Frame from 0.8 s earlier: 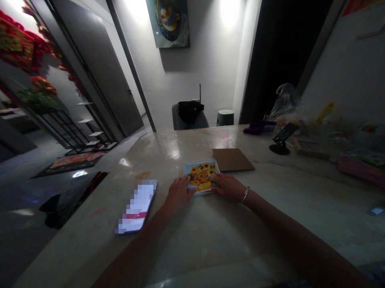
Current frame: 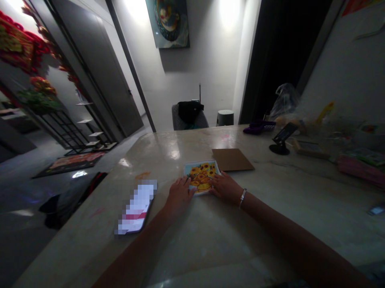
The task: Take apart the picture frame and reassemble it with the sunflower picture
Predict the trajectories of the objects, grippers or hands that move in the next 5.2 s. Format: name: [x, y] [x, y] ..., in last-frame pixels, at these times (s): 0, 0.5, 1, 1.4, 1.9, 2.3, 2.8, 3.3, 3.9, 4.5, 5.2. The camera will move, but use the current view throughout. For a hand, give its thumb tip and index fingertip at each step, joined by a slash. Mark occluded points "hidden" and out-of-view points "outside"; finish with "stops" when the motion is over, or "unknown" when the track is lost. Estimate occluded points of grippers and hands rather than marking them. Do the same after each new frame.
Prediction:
sunflower picture: [202, 176] [201, 176] [202, 177] [204, 174] [208, 174] [209, 170] [202, 163] [202, 172] [202, 176] stops
left hand: [194, 187]/[191, 179] [194, 188]/[191, 180] [195, 188]/[191, 178] [193, 184]/[194, 172] [204, 193]/[209, 179] [194, 181]/[196, 175] [184, 175]/[182, 173] [184, 181]/[182, 178] [184, 188]/[188, 188] [184, 190]/[186, 185] [183, 189]/[185, 183]
right hand: [209, 191]/[208, 185] [209, 191]/[208, 185] [209, 191]/[206, 182] [209, 192]/[205, 181] [208, 179]/[208, 186] [212, 177]/[211, 180] [218, 169]/[215, 174] [217, 175]/[217, 161] [219, 176]/[216, 170] [217, 177]/[215, 176] [216, 179]/[215, 179]

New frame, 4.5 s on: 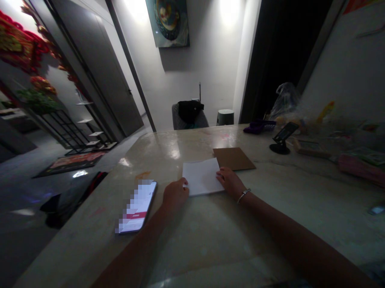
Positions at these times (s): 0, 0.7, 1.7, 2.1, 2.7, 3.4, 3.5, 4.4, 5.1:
brown backing board with stand: [233, 158] [233, 158] [233, 158] [233, 158] [231, 159] [232, 158] [231, 154] [211, 171] [203, 176]
left hand: [184, 189]/[186, 185] [183, 189]/[185, 182] [182, 191]/[183, 183] [182, 190]/[183, 183] [181, 188]/[183, 179] [182, 188]/[183, 179] [181, 188]/[182, 179] [181, 187]/[183, 179] [180, 180]/[185, 174]
right hand: [217, 177]/[215, 176] [217, 178]/[215, 178] [222, 179]/[216, 177] [220, 178]/[215, 178] [227, 173]/[228, 162] [226, 167]/[226, 162] [230, 161]/[230, 157] [232, 165]/[232, 161] [227, 163]/[223, 168]

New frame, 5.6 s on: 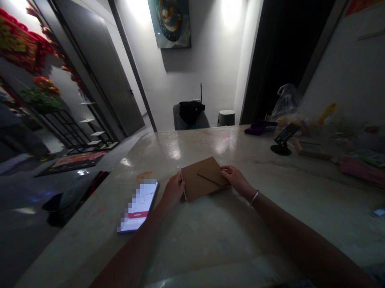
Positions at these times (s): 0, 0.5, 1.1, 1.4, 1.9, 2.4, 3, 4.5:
left hand: [184, 183]/[188, 172] [186, 184]/[191, 172] [187, 183]/[190, 178] [186, 183]/[189, 179] [186, 183]/[190, 179] [192, 190]/[191, 179] [194, 194]/[191, 178] [196, 185]/[194, 174]
right hand: [220, 172]/[220, 169] [222, 172]/[221, 167] [223, 175]/[219, 172] [223, 175]/[221, 176] [225, 181]/[219, 174] [224, 185]/[218, 174] [226, 191]/[218, 173] [226, 177]/[217, 171]

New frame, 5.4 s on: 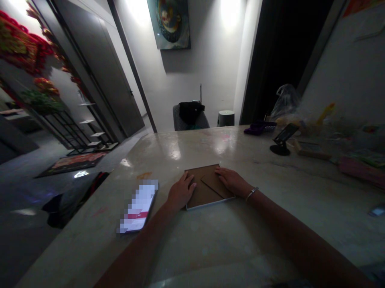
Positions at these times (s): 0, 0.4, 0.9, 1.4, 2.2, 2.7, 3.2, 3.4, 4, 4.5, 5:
sunflower picture: hidden hidden hidden hidden hidden [209, 174] [207, 176] [207, 179] [204, 182] stops
white picture frame: [207, 186] [206, 186] [206, 185] [206, 185] [205, 174] [210, 176] [208, 177] [208, 180] [205, 183] stops
brown backing board with stand: [207, 186] [206, 185] [206, 185] [206, 185] [204, 173] hidden hidden hidden hidden hidden hidden
left hand: [195, 183]/[193, 176] [191, 182]/[192, 175] [183, 176]/[174, 159] [183, 178]/[184, 164] [182, 175]/[183, 169] [188, 179]/[190, 174] [190, 184]/[189, 177] [190, 185]/[190, 178] [188, 183]/[189, 177] [182, 171]/[186, 189] [183, 171]/[185, 190]
right hand: [219, 177]/[214, 172] [218, 177]/[214, 169] [224, 170]/[222, 154] [223, 172]/[219, 158] [215, 179]/[208, 170] [209, 180]/[207, 174] [223, 197]/[224, 202] [232, 191]/[236, 194] [222, 177]/[229, 186] [225, 165]/[226, 185] [222, 167]/[225, 185]

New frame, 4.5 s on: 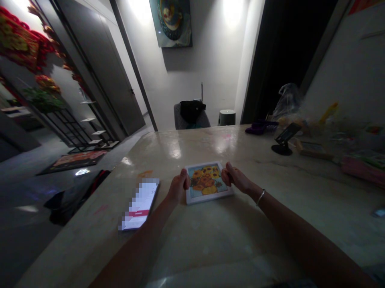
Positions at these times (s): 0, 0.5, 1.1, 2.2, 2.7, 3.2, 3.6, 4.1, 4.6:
sunflower picture: [206, 181] [207, 181] [207, 181] [208, 169] hidden hidden hidden hidden hidden
white picture frame: [208, 182] [208, 183] [208, 182] [211, 171] [202, 175] [191, 179] [207, 183] [208, 183] [208, 180]
brown backing board with stand: hidden hidden hidden hidden [208, 181] [192, 176] [206, 182] [207, 182] [208, 179]
left hand: [184, 169]/[187, 188] [185, 170]/[187, 189] [187, 174]/[189, 173] [203, 185]/[204, 178] [178, 167]/[196, 166] [175, 166]/[193, 169] [192, 178]/[197, 174] [192, 178]/[193, 173] [193, 179]/[197, 175]
right hand: [227, 163]/[228, 183] [225, 166]/[227, 183] [224, 168]/[224, 173] [220, 170]/[213, 162] [212, 185]/[204, 173] [209, 194]/[202, 179] [211, 186]/[209, 173] [213, 186]/[208, 176] [215, 182]/[210, 173]

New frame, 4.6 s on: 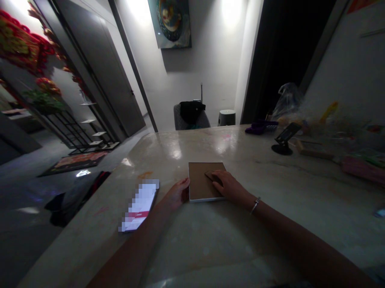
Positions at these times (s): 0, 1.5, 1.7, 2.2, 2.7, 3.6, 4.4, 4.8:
white picture frame: [208, 182] [204, 194] [205, 193] [207, 187] [208, 186] [212, 179] [212, 181] [209, 184]
brown backing board with stand: [208, 181] [204, 190] [204, 190] [207, 184] [208, 183] [212, 176] [212, 177] [209, 180]
left hand: [193, 180]/[197, 176] [183, 173]/[185, 170] [184, 174]/[185, 169] [191, 178]/[191, 170] [192, 181]/[188, 170] [197, 182]/[199, 174] stops
right hand: [214, 183]/[210, 175] [212, 192]/[205, 185] [213, 192]/[205, 184] [215, 187]/[209, 179] [216, 186]/[211, 181] [219, 178]/[215, 173] [218, 179]/[214, 175] [216, 182]/[211, 178]

